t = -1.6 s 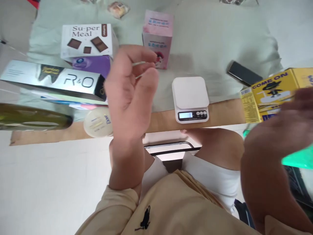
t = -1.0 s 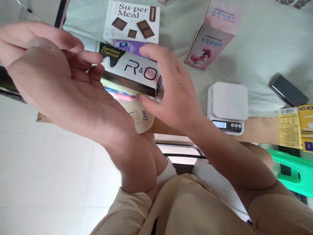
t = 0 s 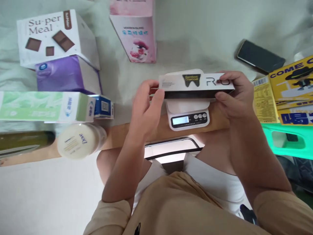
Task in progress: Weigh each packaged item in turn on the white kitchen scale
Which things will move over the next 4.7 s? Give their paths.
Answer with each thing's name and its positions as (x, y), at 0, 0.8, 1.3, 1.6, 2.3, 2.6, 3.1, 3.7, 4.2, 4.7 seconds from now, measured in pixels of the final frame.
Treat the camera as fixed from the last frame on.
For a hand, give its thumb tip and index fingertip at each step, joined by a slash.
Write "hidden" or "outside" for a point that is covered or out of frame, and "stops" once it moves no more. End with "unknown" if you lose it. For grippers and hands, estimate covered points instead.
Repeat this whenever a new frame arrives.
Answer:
black and white R&O toothpaste box: (196, 85) (190, 86) (190, 86) (190, 86) (252, 88) (261, 101) (257, 107) stops
green and white toothpaste box: (43, 106) (43, 106) (43, 106) (43, 106) (43, 106) (43, 106) (43, 106) outside (198, 95) (199, 82)
left hand: (160, 90)/(161, 87) (141, 100)/(145, 100) (142, 78)/(150, 91) (146, 98)/(147, 102) (153, 96)/(155, 107) (150, 97)/(152, 109) unknown
right hand: (212, 95)/(217, 80) (244, 81)/(239, 69) (238, 82)/(235, 69) (233, 86)/(237, 68) (249, 107)/(262, 101) (257, 117)/(266, 114) (222, 122)/(233, 116) (73, 122)/(65, 109) (222, 103)/(236, 96) (243, 76)/(220, 72)

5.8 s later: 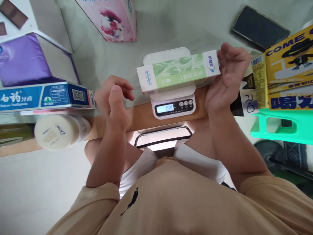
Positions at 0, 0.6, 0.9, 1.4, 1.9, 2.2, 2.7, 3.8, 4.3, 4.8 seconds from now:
green and white toothpaste box: (178, 72) (176, 76) (213, 104) (257, 82) (255, 83) (257, 80) (258, 80) (169, 129) stops
blue Yunnan Baiyao toothpaste box: (37, 98) (37, 98) (37, 98) (37, 98) (37, 98) (37, 98) (37, 98) (43, 99) (67, 63) (167, 57)
left hand: (116, 83)/(132, 90) (130, 84)/(139, 67) (138, 115)/(162, 86) (124, 117)/(157, 104) (134, 104)/(154, 109) (140, 107)/(157, 110) (128, 111)/(153, 111) unknown
right hand: (221, 79)/(227, 54) (190, 95)/(196, 73) (212, 128)/(230, 110) (247, 107)/(266, 98) (236, 113)/(270, 107) (237, 111)/(272, 105) (243, 114)/(280, 110) (75, 112)/(58, 88) (123, 116)/(130, 84) (206, 102)/(248, 59)

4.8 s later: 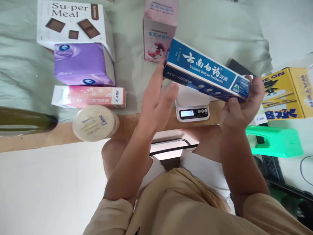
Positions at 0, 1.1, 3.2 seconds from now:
blue Yunnan Baiyao toothpaste box: (206, 73) (195, 84) (227, 99)
left hand: (176, 82)/(175, 58) (162, 77)/(159, 76) (234, 73)/(233, 76)
right hand: (226, 106)/(249, 81) (231, 96)/(233, 83) unknown

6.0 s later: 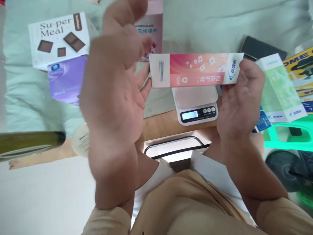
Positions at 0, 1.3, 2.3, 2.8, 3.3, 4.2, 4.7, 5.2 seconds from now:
pink and white toothpaste box: (196, 70) (200, 79) (201, 79) (202, 82) (201, 87) (255, 96) (264, 90) (264, 86)
left hand: (133, 50)/(140, 13) (161, 102)/(157, 113) (166, 86)/(167, 81) (175, 86)/(169, 71) (182, 88)/(169, 65) (260, 128)/(248, 111) (275, 118)/(255, 95) (277, 117)/(255, 95)
right hand: (233, 91)/(234, 65) (222, 110)/(230, 92) (217, 106)/(226, 91) (218, 106)/(234, 87) (209, 109)/(231, 87) (249, 125)/(278, 120) (246, 127)/(261, 130) (247, 126)/(254, 132)

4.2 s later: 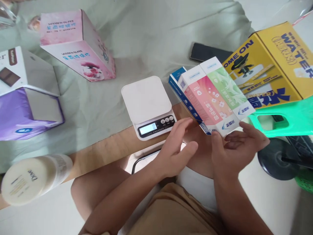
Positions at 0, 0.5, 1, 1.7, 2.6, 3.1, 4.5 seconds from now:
pink and white toothpaste box: (208, 101) (210, 97) (208, 93) (208, 91) (208, 90) (210, 89) (211, 98)
left hand: (200, 143)/(198, 120) (215, 128)/(205, 101) (215, 128)/(206, 102) (221, 141)/(207, 99) (229, 159)/(211, 112) (228, 162)/(212, 115) (112, 183)/(114, 109)
right hand: (209, 132)/(233, 124) (208, 133)/(222, 135) (210, 132)/(217, 138) (206, 136)/(229, 122) (207, 140)/(226, 119) (208, 144)/(236, 124) (194, 158)/(203, 149)

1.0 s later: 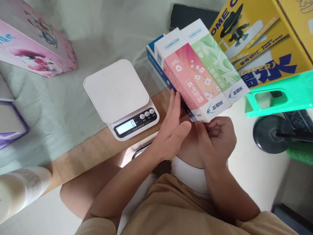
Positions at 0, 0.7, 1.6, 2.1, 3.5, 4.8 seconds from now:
pink and white toothpaste box: (191, 76) (189, 75) (189, 74) (191, 72) (193, 83) (193, 83)
cream Dove jar: (21, 192) (21, 192) (21, 192) (21, 192) (21, 192) (41, 141)
left hand: (194, 125)/(188, 89) (202, 141)/(187, 86) (213, 158)/(192, 103) (212, 163)/(194, 106) unknown
right hand: (197, 123)/(205, 129) (192, 129)/(215, 112) (192, 134)/(213, 108) (194, 138)/(223, 113) (177, 157)/(183, 150) (40, 184)/outside

